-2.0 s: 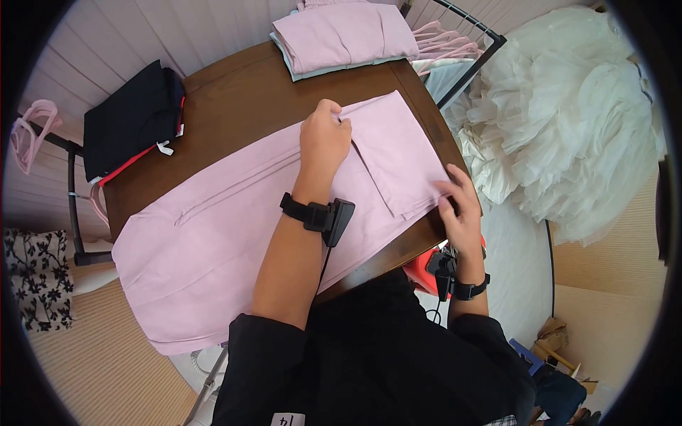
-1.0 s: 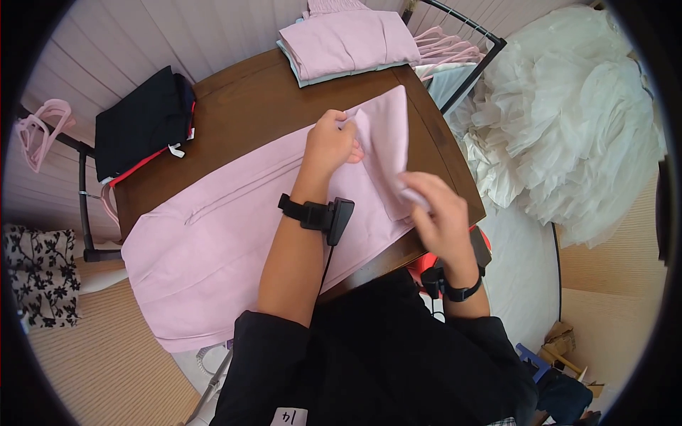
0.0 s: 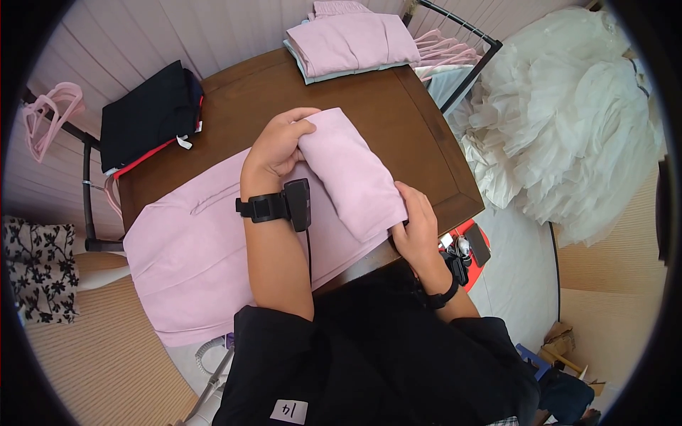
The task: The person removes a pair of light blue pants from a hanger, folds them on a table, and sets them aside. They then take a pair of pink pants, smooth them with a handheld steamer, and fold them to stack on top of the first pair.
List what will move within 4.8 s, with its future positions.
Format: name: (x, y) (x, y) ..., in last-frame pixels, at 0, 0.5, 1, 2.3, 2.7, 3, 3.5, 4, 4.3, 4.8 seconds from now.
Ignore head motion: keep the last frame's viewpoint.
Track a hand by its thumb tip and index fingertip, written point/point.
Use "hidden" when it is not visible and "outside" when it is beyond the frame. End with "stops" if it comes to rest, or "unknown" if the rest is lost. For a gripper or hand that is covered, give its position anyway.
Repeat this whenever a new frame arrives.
pink pants: (315, 197) (308, 200) (298, 205) (249, 219) (251, 221) (241, 231) (277, 214) (259, 218) (274, 212) (292, 195)
left hand: (314, 126)/(323, 116) (305, 133)/(307, 118) (299, 136)/(283, 126) (353, 171)/(344, 132) (328, 206)/(318, 168) (298, 180)/(284, 154) (282, 167)/(279, 151) (321, 205)/(310, 168) (349, 188)/(341, 152) (378, 167)/(374, 129)
right hand: (399, 213)/(399, 184) (403, 216)/(392, 188) (399, 221)/(381, 191) (378, 249)/(374, 209) (387, 225)/(379, 202) (357, 154)/(344, 136) (354, 161)/(337, 141) (363, 158)/(344, 140) (392, 147)/(374, 131) (427, 146)/(407, 121)

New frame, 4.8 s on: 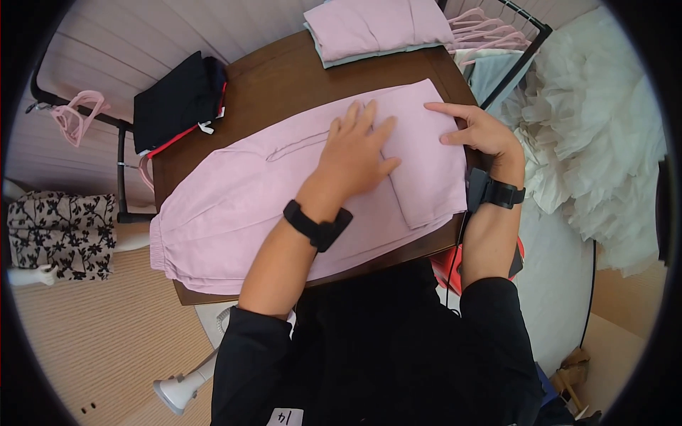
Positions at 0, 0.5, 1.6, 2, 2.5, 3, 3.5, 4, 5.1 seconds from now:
pink pants: (293, 186) (303, 191) (288, 204) (261, 217) (241, 225) (247, 220) (266, 215) (267, 212) (259, 220)
left hand: (390, 162)/(386, 119) (401, 197)/(397, 143) (473, 227)/(470, 216) (434, 254)/(427, 241) (306, 281)/(304, 276) (359, 281)/(350, 239) (399, 268)/(398, 242) (395, 259)/(396, 252) (400, 270)/(406, 263)
right hand: (448, 142)/(427, 111) (474, 209)/(459, 182) (424, 110)/(418, 100) (372, 97)/(374, 91) (324, 108)/(321, 91) (329, 116)/(324, 103) (352, 108)/(352, 95) (343, 134)/(336, 102) (351, 104)/(346, 78)

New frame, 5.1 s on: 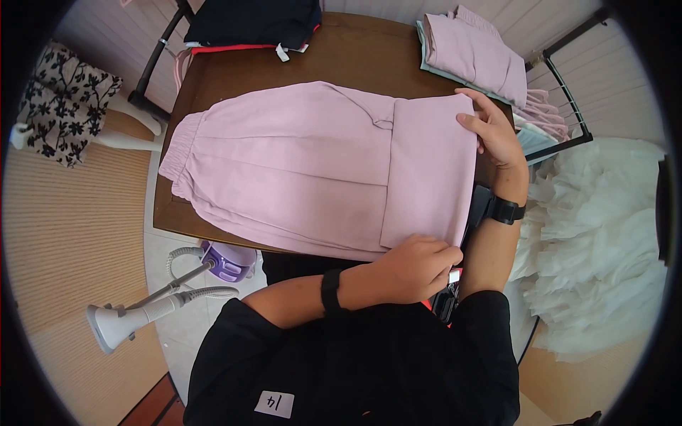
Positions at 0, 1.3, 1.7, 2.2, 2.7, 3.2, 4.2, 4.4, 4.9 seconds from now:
pink pants: (320, 170) (279, 169) (282, 165) (282, 166) (284, 168) (287, 173) (308, 171) (351, 167) (364, 173)
left hand: (445, 268)/(453, 264) (366, 261)/(372, 251) (364, 267)/(372, 260) (369, 265)/(386, 231) (370, 263)/(384, 239) (262, 212)/(239, 184) (260, 154)/(239, 142) (430, 214)/(439, 192) (374, 225)/(373, 186)
right hand: (459, 117)/(457, 94) (387, 98)/(382, 95) (386, 94)/(383, 95) (373, 109)/(378, 89) (373, 107)/(376, 98) (374, 103)/(377, 96) (380, 106)/(382, 96) (406, 98)/(397, 95) (432, 160)/(424, 129)

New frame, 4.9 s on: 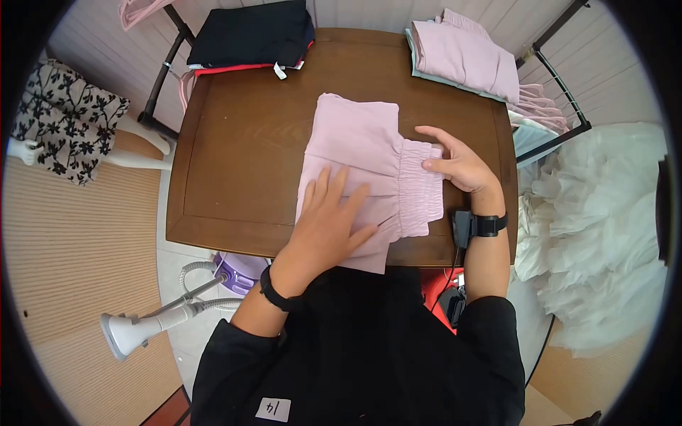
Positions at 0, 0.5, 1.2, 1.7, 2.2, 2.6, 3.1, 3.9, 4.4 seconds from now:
pink pants: (360, 179) (371, 180) (380, 184) (377, 186) (380, 187) (386, 187) (433, 203) (364, 200) (360, 206)
left hand: (372, 227)/(369, 190) (364, 268)/(378, 232) (371, 258)/(388, 239) (410, 262)/(417, 216) (428, 263)/(426, 215) (415, 245)/(427, 210) (455, 268)/(474, 224) (295, 194)/(300, 173) (302, 208)/(303, 183)
right hand: (426, 162)/(417, 133) (433, 148)/(436, 115) (432, 232)/(437, 212) (434, 231)/(448, 188) (451, 232)/(450, 188) (474, 251)/(456, 199) (465, 232)/(520, 216) (441, 215)/(458, 184) (429, 217)/(436, 186)

